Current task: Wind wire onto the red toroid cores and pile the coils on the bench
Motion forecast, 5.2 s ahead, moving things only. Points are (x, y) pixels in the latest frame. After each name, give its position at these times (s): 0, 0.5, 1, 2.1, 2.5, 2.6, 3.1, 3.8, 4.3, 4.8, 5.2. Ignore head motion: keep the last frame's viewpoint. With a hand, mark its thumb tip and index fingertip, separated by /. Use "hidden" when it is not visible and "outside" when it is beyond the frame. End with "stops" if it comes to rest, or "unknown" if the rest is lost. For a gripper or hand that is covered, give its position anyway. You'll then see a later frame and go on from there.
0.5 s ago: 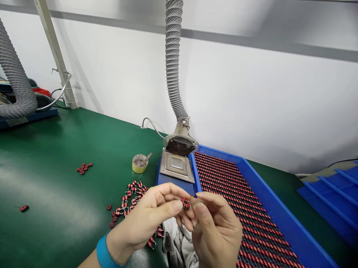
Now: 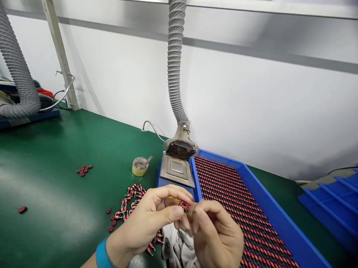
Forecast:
red wire-wound toroid coil: (185, 206) (187, 220) (190, 222) hidden hidden hidden hidden hidden hidden hidden hidden
left hand: (191, 209)/(195, 206) (200, 226)/(187, 222) (202, 225)/(190, 222) (183, 212)/(189, 229) (181, 211)/(187, 226) (180, 211)/(186, 226) (175, 209)/(181, 223) (177, 210)/(183, 227) (178, 210)/(183, 226) (179, 211)/(187, 228) (177, 208)/(184, 226)
right hand: (198, 208)/(193, 218) (192, 214)/(177, 215) (197, 217)/(185, 213) (197, 216)/(202, 213) (192, 217)/(199, 214) (192, 217)/(198, 213) (192, 214)/(196, 210) (191, 215)/(192, 210) (199, 209)/(191, 230) (196, 209)/(191, 227) (189, 215)/(185, 219)

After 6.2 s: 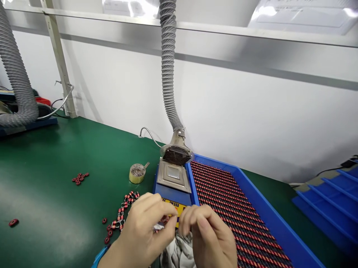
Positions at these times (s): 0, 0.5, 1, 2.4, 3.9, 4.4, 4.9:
left hand: (169, 208)/(176, 225) (172, 214)/(177, 230) (171, 212)/(176, 228) (175, 215)/(179, 230) (173, 219)/(184, 211) (158, 187)/(157, 192) (174, 204)/(174, 208)
right hand: (193, 212)/(185, 227) (181, 219)/(178, 222) (180, 218)/(180, 214) (183, 221)/(182, 220) (181, 205)/(179, 201) (178, 209)/(177, 205) (176, 206)/(178, 205)

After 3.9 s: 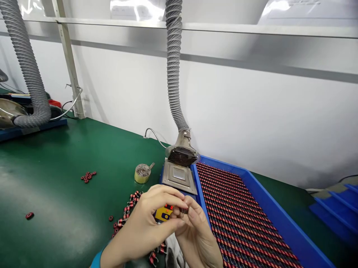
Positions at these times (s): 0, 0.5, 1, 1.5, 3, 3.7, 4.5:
red wire-wound toroid coil: (183, 210) (180, 211) (179, 211) (174, 211) (182, 210) (174, 212) hidden
left hand: (179, 220)/(191, 212) (164, 188)/(163, 192) (181, 205)/(180, 208) (179, 200)/(180, 205) (164, 192)/(170, 202) (162, 184)/(158, 184) (162, 208)/(159, 204)
right hand: (188, 206)/(185, 202) (185, 209)/(183, 206) (182, 207)/(185, 206) (177, 209)/(185, 212) (184, 212)/(188, 209) (175, 213)/(181, 213) (197, 202)/(195, 215)

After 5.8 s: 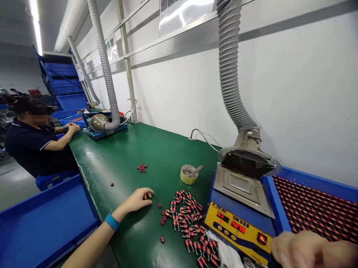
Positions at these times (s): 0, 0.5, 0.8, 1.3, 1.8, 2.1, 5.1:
red wire-wound toroid coil: (159, 205) (187, 189) (288, 236) (268, 241) (265, 229) (265, 232) (263, 226)
left hand: (153, 198)/(153, 194) (193, 194)/(186, 190) (299, 246)/(278, 234) (280, 247)/(266, 245) (269, 225)/(264, 232) (281, 244)/(263, 236) (274, 230)/(274, 227)

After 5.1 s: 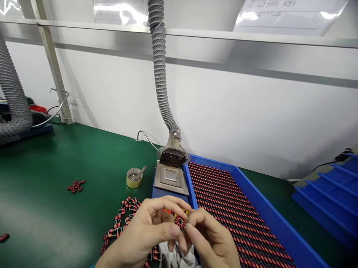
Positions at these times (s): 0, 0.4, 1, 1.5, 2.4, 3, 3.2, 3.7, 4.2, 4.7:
red wire-wound toroid coil: (180, 222) (180, 224) (181, 224) (182, 223) (183, 226) (182, 219) (174, 216) (184, 236) (180, 225) (182, 225)
left hand: (185, 229)/(186, 221) (192, 234)/(181, 224) (192, 235)/(180, 222) (186, 217)/(183, 220) (188, 217)/(182, 222) (187, 219)/(191, 216) (180, 221)/(180, 216) (195, 242)/(183, 233) (196, 240)/(180, 224) (183, 222)/(180, 221)

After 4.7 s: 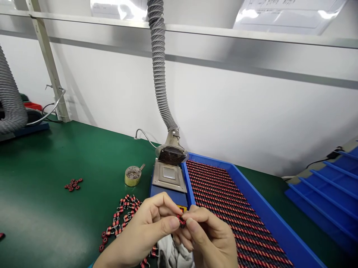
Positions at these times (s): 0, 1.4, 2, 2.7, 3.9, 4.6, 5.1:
red wire-wound toroid coil: (181, 221) (175, 217) hidden hidden hidden hidden hidden
left hand: (182, 219)/(179, 218) (176, 215)/(177, 211) (187, 234)/(180, 229) (170, 213)/(178, 228) (169, 211)/(176, 227) (169, 210)/(177, 226) (168, 212)/(173, 228)
right hand: (189, 217)/(184, 225) (175, 220)/(176, 239) (191, 237)/(188, 235) (185, 222)/(186, 216) (183, 216)/(175, 223) (183, 210)/(178, 221) (177, 218)/(175, 216)

